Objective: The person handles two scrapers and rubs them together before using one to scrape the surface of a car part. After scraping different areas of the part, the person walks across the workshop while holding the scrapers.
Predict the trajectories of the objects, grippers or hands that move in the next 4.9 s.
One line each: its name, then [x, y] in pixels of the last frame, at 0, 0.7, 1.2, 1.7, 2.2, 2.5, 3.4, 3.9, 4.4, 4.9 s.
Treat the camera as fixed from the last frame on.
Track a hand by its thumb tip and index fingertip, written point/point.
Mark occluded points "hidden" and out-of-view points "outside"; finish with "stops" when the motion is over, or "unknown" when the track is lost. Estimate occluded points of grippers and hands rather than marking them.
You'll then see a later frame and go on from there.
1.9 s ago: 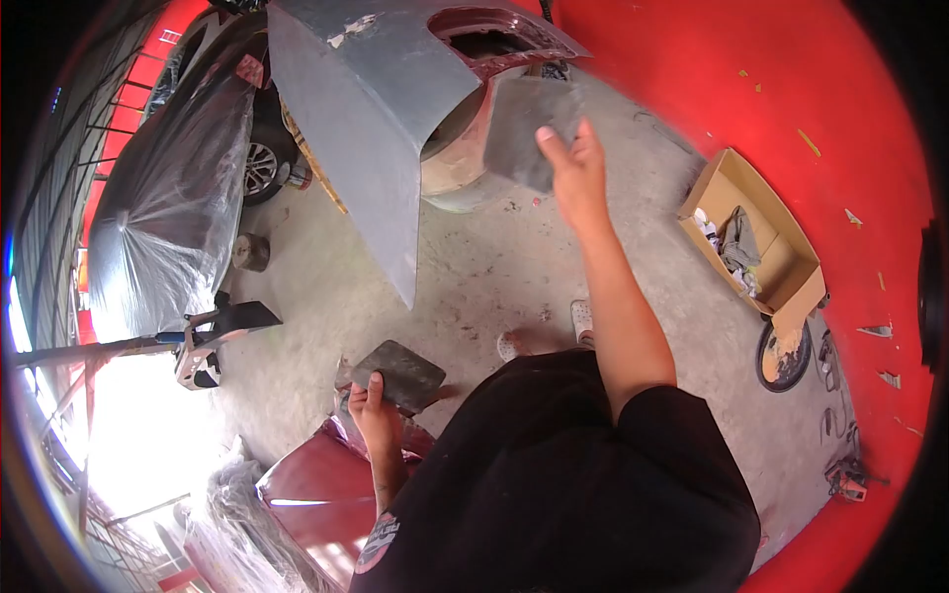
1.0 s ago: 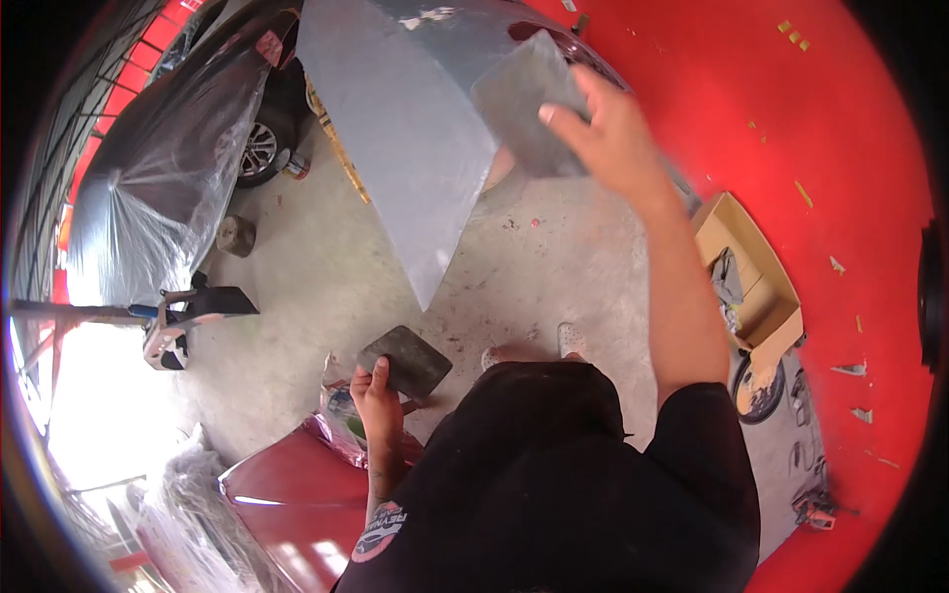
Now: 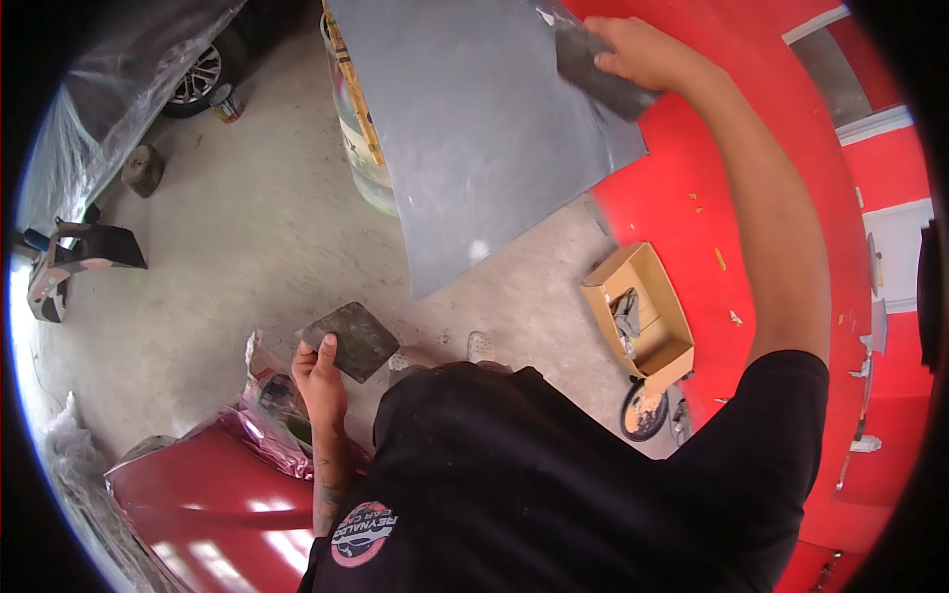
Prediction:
light gray metal scraper: [602, 74] [613, 109] [634, 236] [663, 261] [651, 281] [636, 246] [649, 169] stops
dark metal scraper: [351, 341] [330, 354] [333, 350] [491, 322] [643, 235] [653, 235] [545, 300] [555, 295] [557, 297] [552, 306]
left hand: [328, 337]/[332, 332] [308, 352]/[312, 345] [311, 347]/[311, 345] [479, 304]/[483, 292] [640, 216]/[631, 206] [650, 224]/[644, 208] [543, 285]/[532, 280] [552, 281]/[541, 277] [555, 284]/[544, 279] [549, 292]/[540, 290]
right hand: [607, 63]/[587, 34] [619, 111]/[607, 89] [647, 239]/[637, 219] [670, 265]/[673, 249] [653, 293]/[649, 276] [638, 260]/[636, 245] [659, 164]/[656, 159] [662, 160]/[662, 153] [660, 164]/[660, 155] [661, 169]/[660, 159]

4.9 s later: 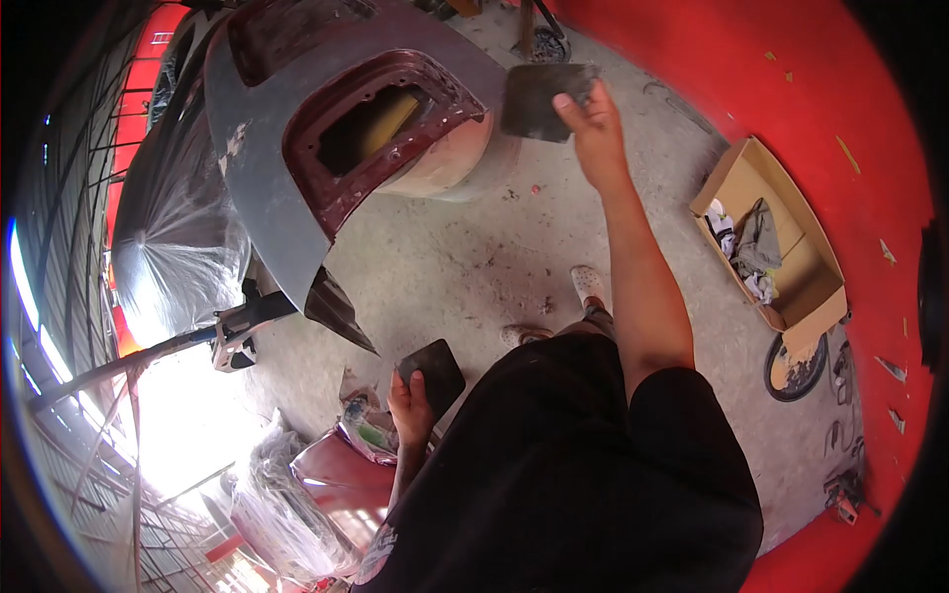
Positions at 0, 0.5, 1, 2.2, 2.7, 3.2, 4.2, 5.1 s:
light gray metal scraper: [546, 101] [545, 102] [521, 120] [493, 154] [527, 121] [567, 91] [524, 59] [390, 0]
dark metal scraper: [432, 378] [434, 380] [437, 379] [440, 380] [436, 383] [437, 380] [424, 403] [465, 390]
left hand: [415, 370]/[419, 363] [417, 374]/[419, 363] [421, 372]/[422, 362] [428, 373]/[427, 362] [424, 379]/[424, 367] [424, 372]/[423, 362] [411, 394]/[410, 392] [447, 385]/[446, 378]
right hand: [551, 99]/[552, 75] [557, 97]/[558, 74] [541, 110]/[544, 90] [486, 166]/[503, 133] [521, 120]/[532, 98] [570, 103]/[569, 90] [532, 72]/[531, 58] outside

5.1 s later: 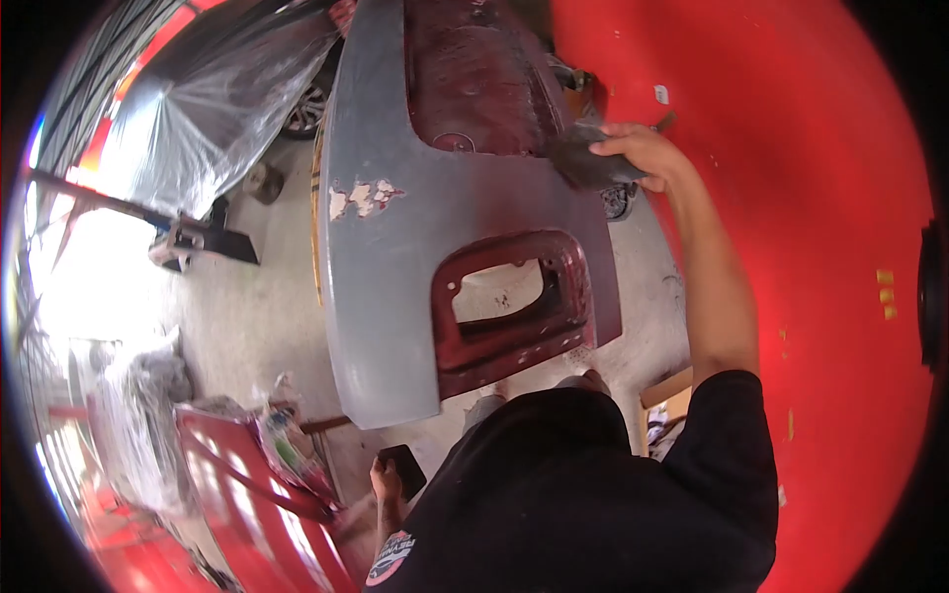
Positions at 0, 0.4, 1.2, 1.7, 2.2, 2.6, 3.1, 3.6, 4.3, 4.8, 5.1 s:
light gray metal scraper: [593, 159] [547, 148] [568, 71] [527, 48] [423, 4] [405, 19] [402, 12] [401, 11] [403, 8] [403, 5] [398, 22]
dark metal scraper: [403, 470] [480, 508] [560, 505] [618, 473] [671, 408] [672, 382] [667, 376] [666, 391] [666, 388] [661, 380] [671, 393]
left hand: [391, 459]/[391, 452] [470, 505]/[469, 499] [543, 508]/[540, 503] [601, 479]/[600, 477] [667, 417]/[664, 418] [661, 389]/[656, 395] [659, 382]/[653, 386] [659, 398]/[658, 402] [664, 395]/[657, 396] [650, 390]/[645, 388] [667, 396]/[664, 402]
right hand: [594, 144]/[589, 142] [544, 141]/[526, 135] [576, 60]/[561, 54] [536, 37]/[522, 32] outside [407, 12]/[393, 1] [408, 6]/[388, 1] [405, 6]/outside [406, 2]/outside outside [401, 14]/[379, 2]

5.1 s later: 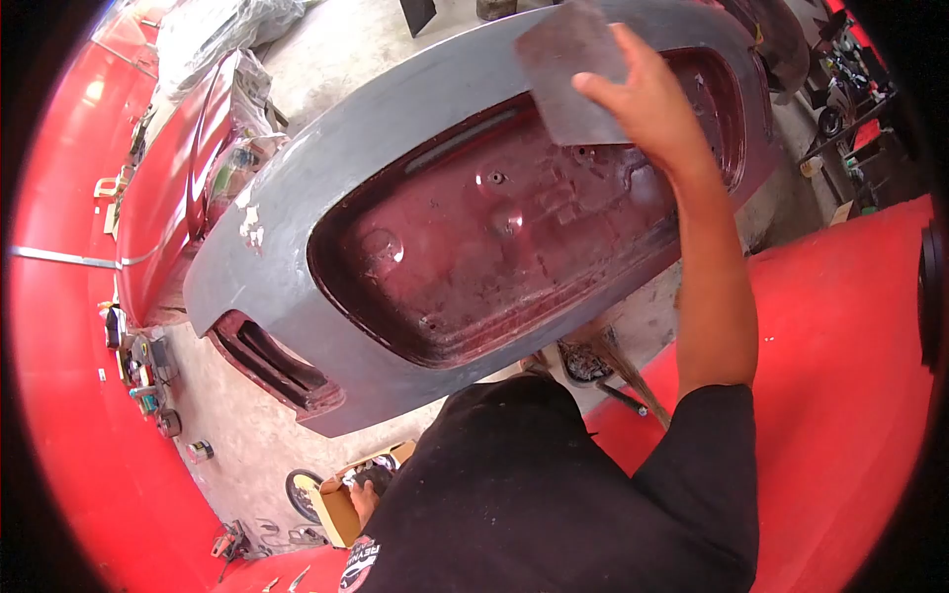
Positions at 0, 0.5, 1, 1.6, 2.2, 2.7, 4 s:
light gray metal scraper: [574, 76] [543, 81] [551, 81] [515, 113] [523, 107] [593, 91] [565, 83]
right hand: [581, 73]/[608, 25] [550, 75]/[572, 20] [533, 89]/[561, 37] [533, 106]/[554, 70] [517, 108]/[535, 79] [594, 90]/[611, 65] [569, 88]/[593, 49]

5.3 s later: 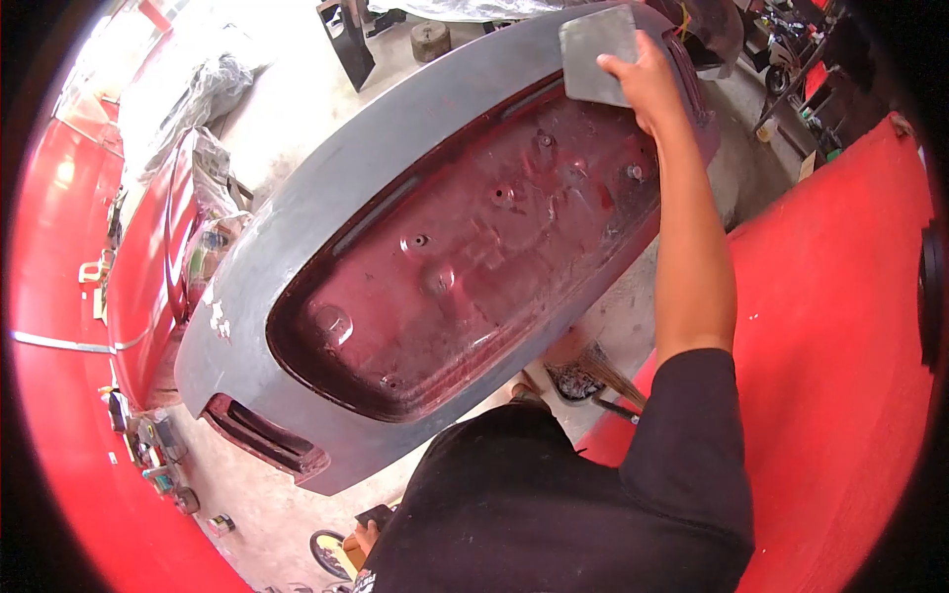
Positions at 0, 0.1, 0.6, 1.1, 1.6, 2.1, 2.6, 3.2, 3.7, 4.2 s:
light gray metal scraper: [599, 56] [598, 61] [558, 75] [557, 105] [555, 56] [534, 31] [482, 24] [212, 248] [275, 162] [204, 246]
dark metal scraper: [377, 520] [375, 520] [380, 517] [374, 513] [380, 526] [385, 525] [381, 525] [393, 525] [417, 540] [380, 527]
left hand: [370, 524]/[372, 520] [367, 520]/[369, 515] [374, 518]/[375, 513] [364, 510]/[365, 507] [373, 522]/[374, 518] [370, 523]/[370, 515] [367, 520]/[367, 514] [379, 522]/[379, 517] [400, 537]/[399, 532] [365, 525]/[364, 519]
right hand: [600, 57]/[614, 34] [596, 61]/[610, 40] [564, 79]/[573, 50] [561, 113]/[568, 83] [547, 55]/[554, 39] [519, 25]/[518, 11] [477, 21]/[474, 12] [208, 241]/[211, 209] [266, 166]/[268, 134] [197, 251]/[189, 187]

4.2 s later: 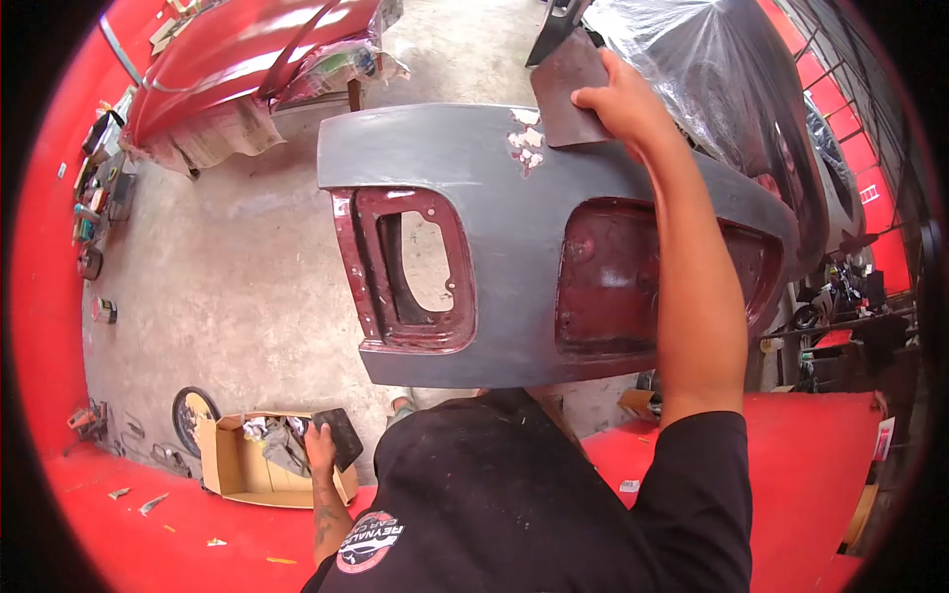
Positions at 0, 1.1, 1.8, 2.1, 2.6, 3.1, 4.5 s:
light gray metal scraper: [572, 90] [525, 94] [634, 130] [476, 87] [466, 54] [592, 126] [408, 89]
dark metal scraper: [338, 437] [292, 409] [284, 449] [264, 411] [303, 448] [276, 419] [270, 371]
left hand: [324, 427]/[323, 419] [277, 396]/[281, 393] [269, 437]/[270, 432] [252, 401]/[254, 395] [290, 435]/[288, 430] [265, 404]/[267, 402] [261, 356]/[266, 352]
right hand: [587, 93]/[611, 53] [526, 88]/[551, 67] [633, 122]/[639, 117] [473, 81]/[486, 73] [459, 42]/[469, 34] [591, 120]/[604, 108] [424, 67]/[435, 53]

